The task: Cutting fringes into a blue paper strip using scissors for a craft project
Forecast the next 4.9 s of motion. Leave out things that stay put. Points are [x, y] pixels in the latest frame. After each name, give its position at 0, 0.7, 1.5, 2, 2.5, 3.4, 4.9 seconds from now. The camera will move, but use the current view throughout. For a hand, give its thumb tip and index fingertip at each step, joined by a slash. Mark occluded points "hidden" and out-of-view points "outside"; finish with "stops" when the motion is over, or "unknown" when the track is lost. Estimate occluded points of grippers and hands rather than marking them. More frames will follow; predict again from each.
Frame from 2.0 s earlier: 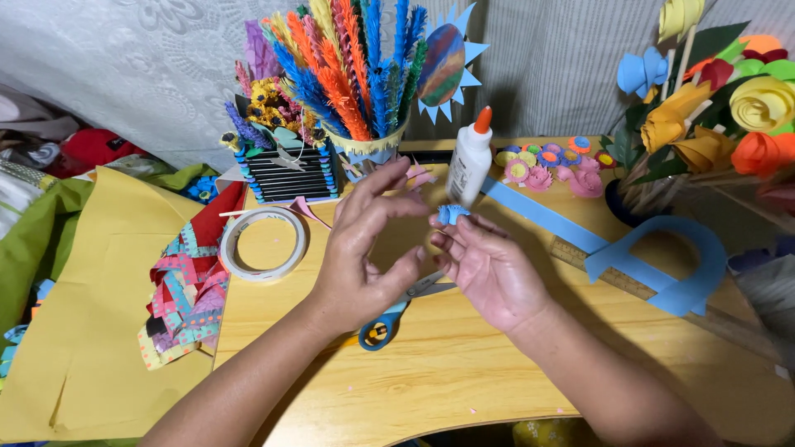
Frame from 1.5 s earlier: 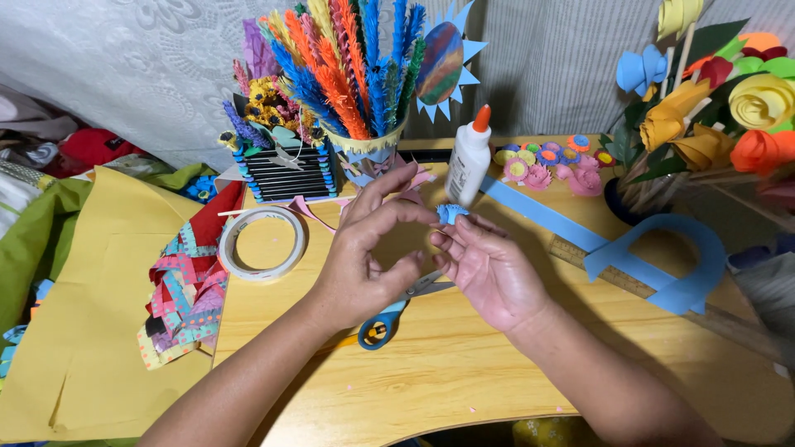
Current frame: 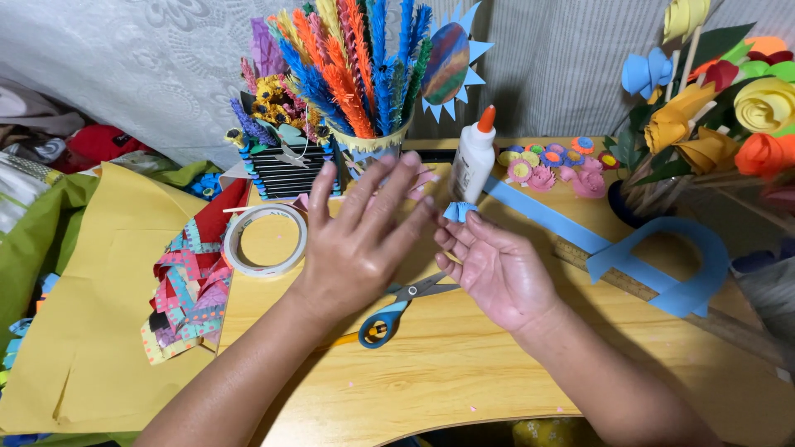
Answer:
small blue fringed paper flower: [460, 212] [442, 234] [431, 242] [432, 245] [442, 228] [437, 229] [438, 243]
left hand: [421, 216]/[429, 203] [448, 252]/[451, 202] [434, 246]/[424, 196] [439, 249]/[425, 202] [415, 246]/[405, 164] [420, 234]/[409, 169] [437, 244]/[435, 197]
right hand: [468, 218]/[455, 216] [433, 246]/[430, 233] [438, 248]/[431, 238] [440, 248]/[431, 239] [444, 230]/[435, 222] [440, 236]/[435, 226] [436, 245]/[424, 229]

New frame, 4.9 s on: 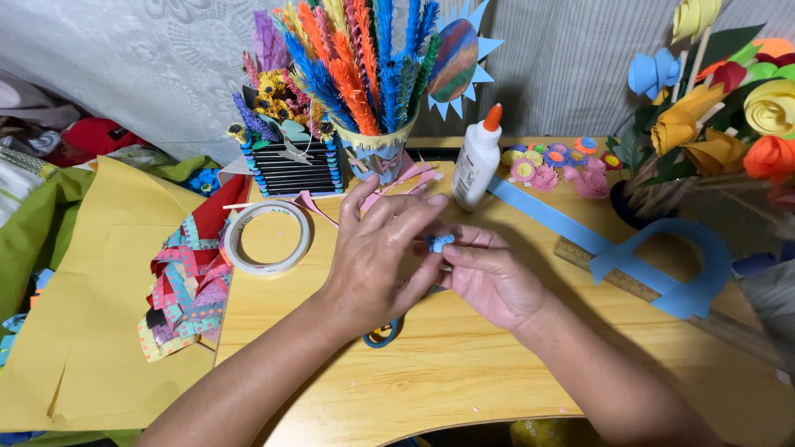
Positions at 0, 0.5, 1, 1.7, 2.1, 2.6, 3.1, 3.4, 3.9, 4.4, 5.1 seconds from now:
small blue fringed paper flower: [441, 242] [444, 240] [454, 220] [443, 229] stops
left hand: [440, 243]/[441, 196] [445, 246]/[431, 195] [432, 237]/[428, 180] [452, 247]/[439, 228] [445, 243]/[434, 201] [439, 243]/[432, 189] [437, 239]/[437, 192] [440, 239]/[431, 178] [437, 239]/[429, 175] [443, 248]/[436, 184] [437, 239]/[432, 184]
right hand: [439, 244]/[427, 227] [445, 246]/[428, 224] [445, 232]/[452, 211] [450, 232]/[448, 226] [445, 241]/[445, 225] [445, 235]/[448, 218] [445, 235]/[451, 223] [443, 238]/[449, 227] [446, 233]/[451, 224] [451, 233]/[464, 225] [443, 240]/[446, 216]

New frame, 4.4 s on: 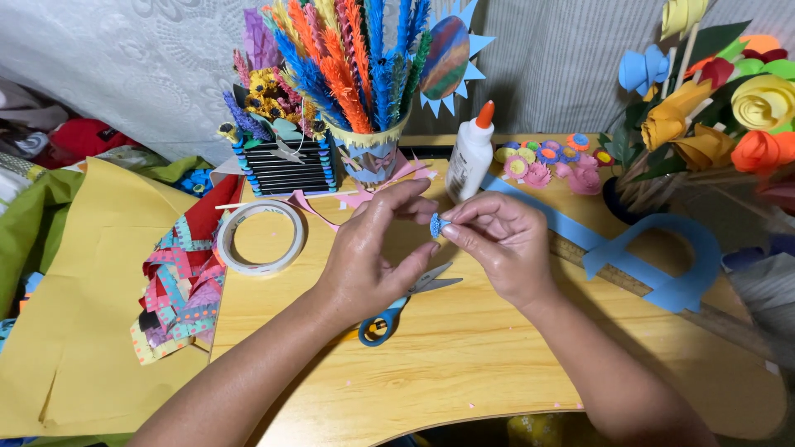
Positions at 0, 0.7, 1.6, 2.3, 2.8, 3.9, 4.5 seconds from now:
left hand: [436, 245]/[428, 181] [430, 236]/[424, 181] [430, 235]/[430, 194] [429, 238]/[429, 195] [424, 233]/[421, 193] [427, 236]/[422, 191] [431, 228]/[399, 238]
right hand: [444, 230]/[457, 222] [436, 237]/[439, 213] [433, 239]/[433, 225] [435, 234]/[438, 204] [433, 237]/[449, 191] [430, 236]/[447, 184] [449, 217]/[441, 203]

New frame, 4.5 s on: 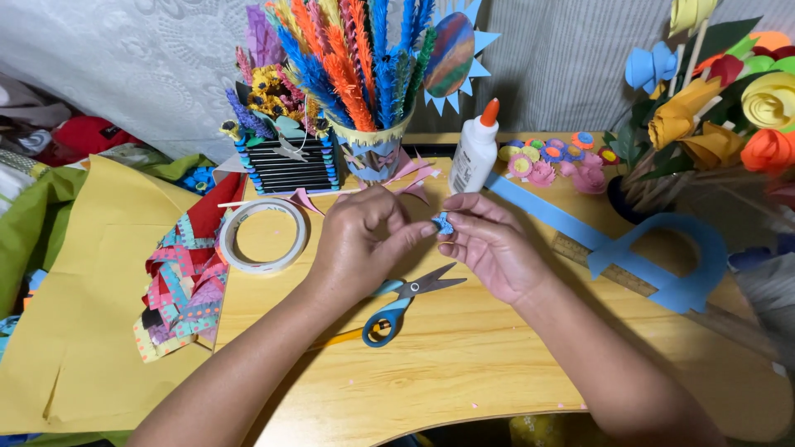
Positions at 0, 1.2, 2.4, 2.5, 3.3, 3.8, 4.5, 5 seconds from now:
small blue fringed paper flower: [443, 223] [443, 226] [440, 224] [440, 225] [438, 223] [439, 229] [440, 251] [439, 235]
left hand: [433, 227]/[401, 237] [438, 232]/[427, 227] [433, 230]/[427, 230] [434, 230]/[428, 231] [430, 224]/[429, 228] [430, 225]/[434, 228] [445, 250]/[449, 236] [450, 243]/[449, 218]
right hand: [451, 216]/[443, 202] [432, 242]/[434, 211] [433, 240]/[439, 196] [432, 240]/[438, 198] [436, 243]/[454, 186] [447, 231]/[447, 206] [445, 245]/[450, 184] [450, 232]/[456, 178]

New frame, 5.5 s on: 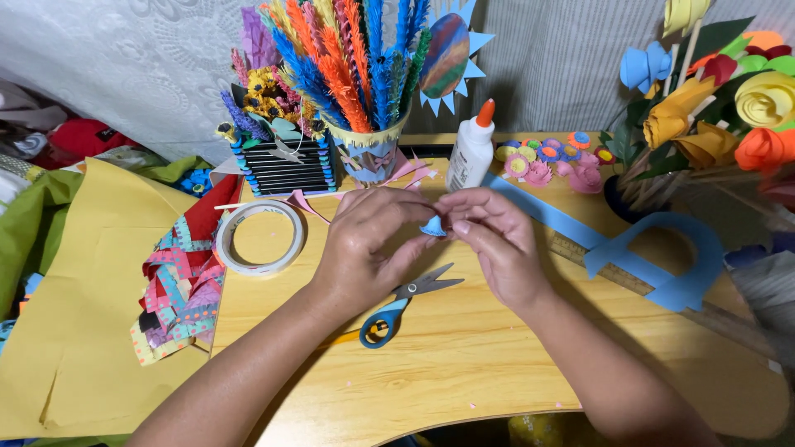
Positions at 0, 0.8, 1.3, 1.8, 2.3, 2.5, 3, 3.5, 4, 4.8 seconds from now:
left hand: [440, 237]/[436, 216] [430, 234]/[429, 211] [432, 236]/[432, 216] [429, 227]/[431, 216] [429, 226]/[433, 220] [424, 224]/[428, 218] [430, 229]/[434, 224] [432, 227]/[431, 225] [433, 237]/[430, 225] [419, 216]/[397, 230]
right hand: [458, 222]/[448, 197] [437, 234]/[439, 207] [436, 233]/[439, 216] [434, 235]/[439, 214] [439, 231]/[441, 217] [432, 241]/[435, 214] [435, 237]/[439, 217] [433, 239]/[435, 218] [439, 231]/[439, 219] [438, 236]/[449, 202]

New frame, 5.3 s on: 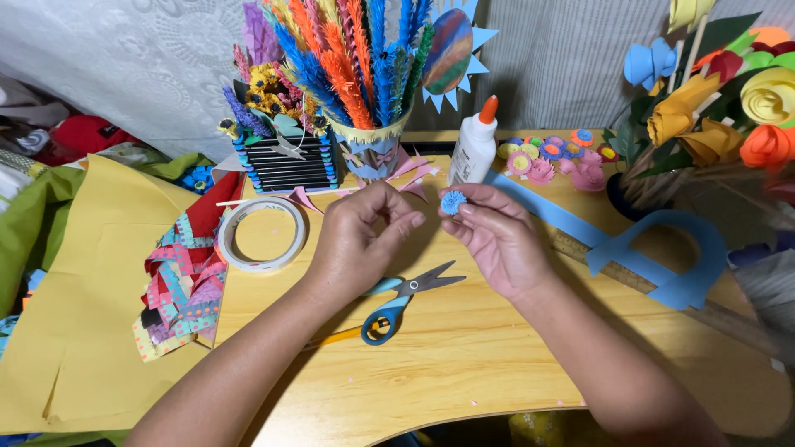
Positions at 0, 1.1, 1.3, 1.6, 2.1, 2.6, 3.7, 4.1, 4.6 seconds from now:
small blue fringed paper flower: [452, 202] [431, 228] [431, 226] [432, 224] [482, 208] [530, 193] stops
long blue paper strip: [696, 223] [696, 223] [696, 223] [696, 223] [696, 223] [696, 223] [530, 281] [539, 271] [560, 256]
left hand: [421, 221]/[407, 224] [425, 226]/[423, 222] [427, 226]/[425, 222] [425, 227]/[422, 221] [425, 230]/[421, 227] [419, 260]/[401, 255] [379, 226]/[386, 217] [371, 234]/[377, 229] [396, 242]/[400, 227]
right hand: [461, 207]/[454, 185] [434, 230]/[431, 215] [434, 231]/[434, 219] [430, 230]/[431, 216] [523, 198]/[520, 176] [565, 189]/[552, 188] [498, 257]/[496, 238] [597, 261]/[591, 238] [447, 239]/[441, 225]

